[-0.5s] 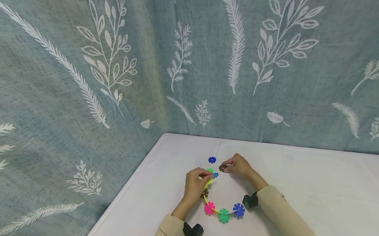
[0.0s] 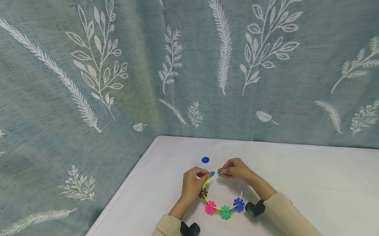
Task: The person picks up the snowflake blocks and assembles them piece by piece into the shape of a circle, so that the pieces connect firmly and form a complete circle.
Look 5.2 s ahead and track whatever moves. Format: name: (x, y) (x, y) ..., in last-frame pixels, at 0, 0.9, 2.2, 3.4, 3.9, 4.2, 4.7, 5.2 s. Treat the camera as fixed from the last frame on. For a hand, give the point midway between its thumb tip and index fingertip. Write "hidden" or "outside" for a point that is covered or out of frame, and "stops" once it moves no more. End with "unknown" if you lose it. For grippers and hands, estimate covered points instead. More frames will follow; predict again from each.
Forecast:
curved chain of colorful snowflake blocks: (211, 207) (209, 210) (199, 221) (221, 216) (218, 217) (217, 218) (212, 212) (215, 212)
brown snowflake block: (221, 172) (219, 175) (201, 181) (213, 176) (210, 180) (206, 183) (194, 184) (202, 181)
green snowflake block: (205, 170) (205, 170) (202, 172) (218, 174) (213, 176) (211, 177) (197, 177) (206, 175)
dark blue snowflake block: (205, 160) (205, 160) (205, 160) (205, 160) (205, 160) (205, 160) (205, 160) (214, 164)
left hand: (202, 173) (205, 175) (190, 177) (202, 173) (202, 171) (201, 176) (188, 177) (196, 173)
right hand: (215, 169) (210, 171) (196, 171) (212, 173) (207, 175) (205, 172) (198, 157) (207, 161)

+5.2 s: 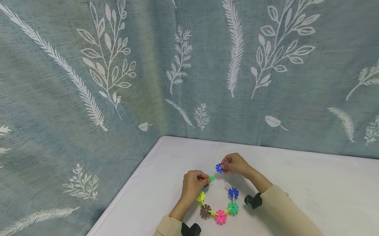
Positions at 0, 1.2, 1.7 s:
curved chain of colorful snowflake blocks: (220, 217) (243, 214) (244, 211)
green snowflake block: (212, 178) (222, 178) (222, 178)
dark blue snowflake block: (220, 168) (225, 174) (226, 175)
left hand: (202, 177) (212, 178) (214, 174)
right hand: (213, 165) (236, 179) (229, 175)

